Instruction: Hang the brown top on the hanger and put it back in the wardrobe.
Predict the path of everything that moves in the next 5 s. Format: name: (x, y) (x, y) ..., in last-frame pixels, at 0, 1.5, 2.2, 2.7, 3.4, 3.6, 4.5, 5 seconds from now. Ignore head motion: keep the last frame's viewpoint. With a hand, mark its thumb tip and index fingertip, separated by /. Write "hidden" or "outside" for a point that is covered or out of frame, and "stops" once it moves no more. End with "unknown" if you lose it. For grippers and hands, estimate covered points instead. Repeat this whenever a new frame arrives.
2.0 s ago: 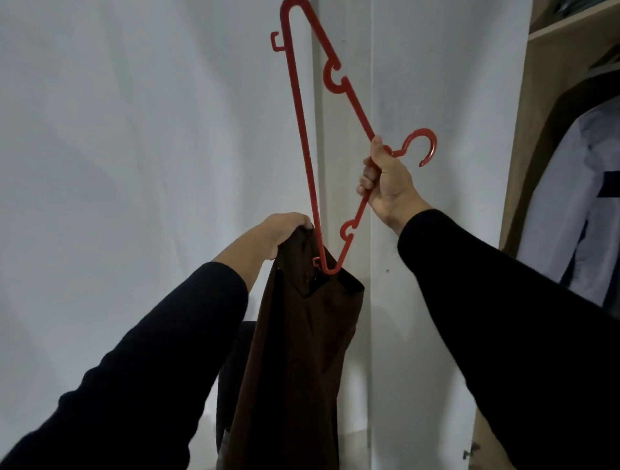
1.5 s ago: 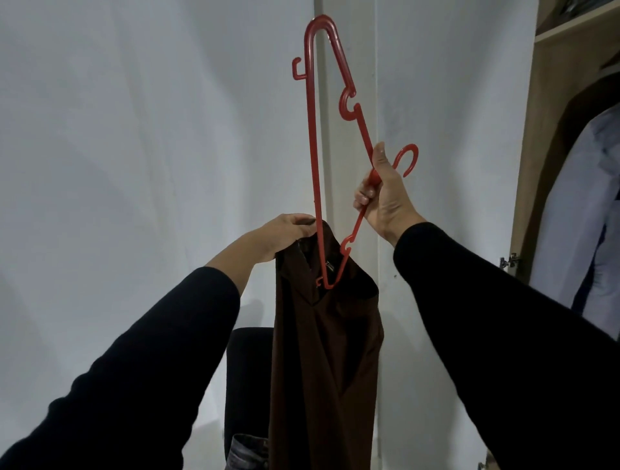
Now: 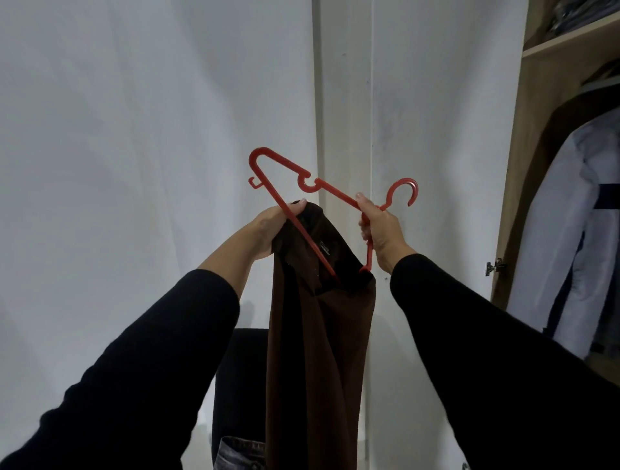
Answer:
red plastic hanger: (334, 228) (352, 232) (351, 227) (351, 224) (347, 219) (341, 212) (331, 209) (312, 208)
brown long-sleeved top: (318, 354) (326, 347) (319, 342) (318, 341) (335, 351) (339, 348) (321, 344) (318, 348)
left hand: (310, 204)/(308, 217) (272, 215)/(268, 216) (262, 213)/(260, 212) (261, 225)/(259, 220) (305, 207)/(304, 210) (327, 211)/(322, 213) (298, 212)/(291, 222) (281, 217)/(286, 220)
right hand: (358, 193)/(357, 217) (382, 217)/(394, 222) (379, 216)/(392, 215) (377, 210)/(391, 207) (347, 196)/(346, 207) (337, 192)/(337, 207) (362, 211)/(371, 222) (368, 224)/(367, 226)

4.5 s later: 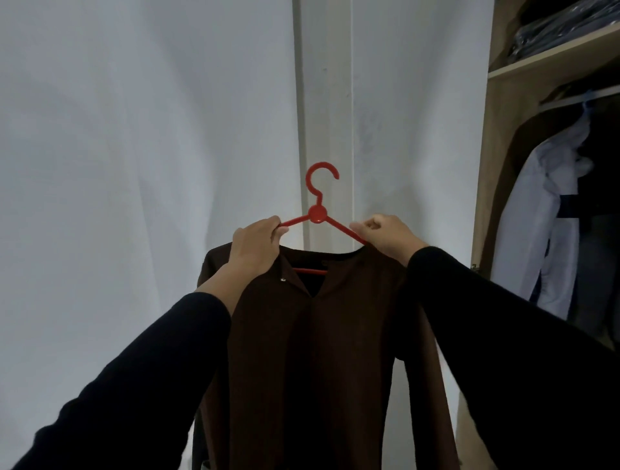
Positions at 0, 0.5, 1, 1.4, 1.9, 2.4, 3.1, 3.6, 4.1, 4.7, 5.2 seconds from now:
red plastic hanger: (318, 221) (298, 220) (323, 218) (394, 213) (485, 194) (536, 175) (584, 132) (608, 107) outside outside outside
brown long-sleeved top: (310, 359) (306, 362) (315, 362) (344, 372) (467, 336) (536, 293) (503, 209) (522, 189) (544, 176) (549, 183) (523, 221)
left hand: (285, 224)/(278, 235) (267, 230)/(272, 232) (283, 232)/(273, 242) (349, 227)/(337, 236) (418, 237)/(407, 251) (473, 214)/(467, 226) (514, 183)/(515, 181) (550, 155)/(551, 150) (575, 135)/(577, 130) (576, 146)/(578, 142) (526, 165)/(515, 148)
right hand: (348, 223)/(357, 233) (354, 235)/(352, 237) (381, 221)/(388, 226) (384, 208)/(390, 225) (462, 199)/(469, 203) (496, 183)/(500, 195) (556, 148)/(561, 151) (583, 118)/(591, 121) (608, 108)/(613, 109) (612, 116)/(619, 123) (569, 135)/(590, 117)

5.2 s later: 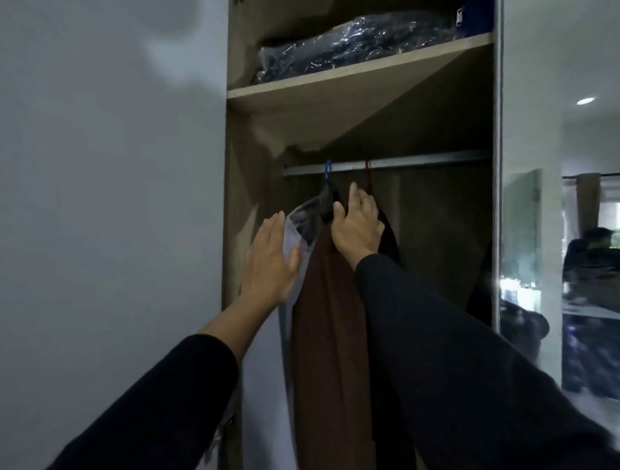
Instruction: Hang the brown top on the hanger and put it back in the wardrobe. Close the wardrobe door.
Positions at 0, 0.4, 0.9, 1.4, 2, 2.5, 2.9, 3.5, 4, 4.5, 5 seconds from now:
white wardrobe door: (111, 262) (111, 262) (111, 262) (111, 262) (26, 354) (105, 369) (262, 469) (327, 345) (328, 331) stops
left hand: (296, 240)/(279, 210) (198, 278)/(174, 230) outside outside outside unknown
right hand: (340, 202)/(355, 182) (286, 265)/(299, 222) (123, 408)/(151, 322) outside outside unknown

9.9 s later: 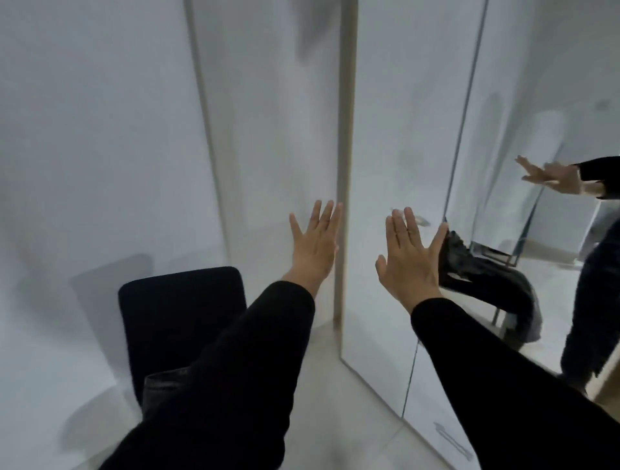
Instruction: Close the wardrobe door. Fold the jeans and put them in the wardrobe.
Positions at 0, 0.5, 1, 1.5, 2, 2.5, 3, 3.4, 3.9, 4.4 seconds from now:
dark grey jeans: (163, 388) (163, 388) (163, 388) (163, 388) (155, 399) (89, 379) outside (61, 423) (165, 359) (159, 288)
left hand: (335, 239)/(336, 201) (172, 311)/(157, 274) (147, 369)/(137, 336) (162, 391)/(154, 364) (167, 388)/(150, 387) (137, 350)/(129, 357) (60, 281)/(53, 286) (108, 138)/(107, 168) (156, 135)/(172, 147) (52, 26)/(83, 37)
right hand: (384, 252)/(396, 214) (249, 312)/(250, 278) (211, 371)/(210, 342) (217, 403)/(212, 380) (233, 400)/(227, 397) (230, 344)/(223, 347) (204, 278)/(202, 282) (145, 143)/(134, 146) (164, 98)/(169, 103) (207, 153)/(290, 125)

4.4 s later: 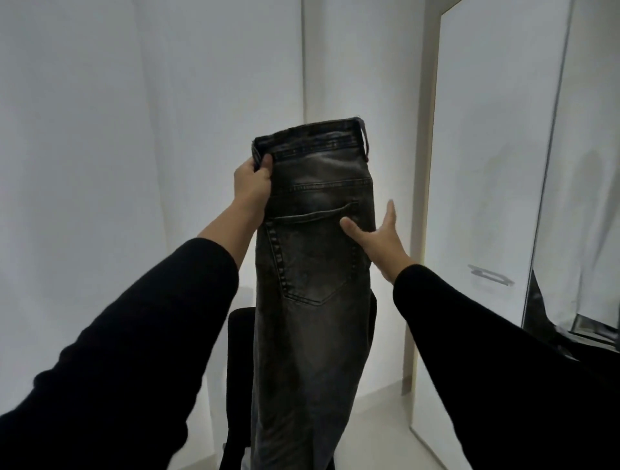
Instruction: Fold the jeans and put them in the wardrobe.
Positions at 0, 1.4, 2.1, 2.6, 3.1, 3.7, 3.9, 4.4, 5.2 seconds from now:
dark grey jeans: (312, 296) (309, 355) (313, 334) (327, 334) (342, 353) (336, 355) (313, 344) (307, 345) (323, 370)
left hand: (269, 155)/(280, 158) (271, 238)/(273, 251) (243, 203)/(244, 216) (279, 220)/(276, 228) (258, 244)/(275, 281) (300, 247)/(303, 253) (300, 222)/(301, 231) (280, 207)/(277, 222) (300, 249)/(306, 254)
right hand: (339, 218)/(386, 199) (342, 239)/(370, 245) (340, 265)/(330, 275) (342, 241)/(341, 242) (338, 230)/(344, 237) (380, 234)/(365, 249) (371, 239)/(372, 252) (334, 262)/(333, 264) (350, 244)/(347, 250)

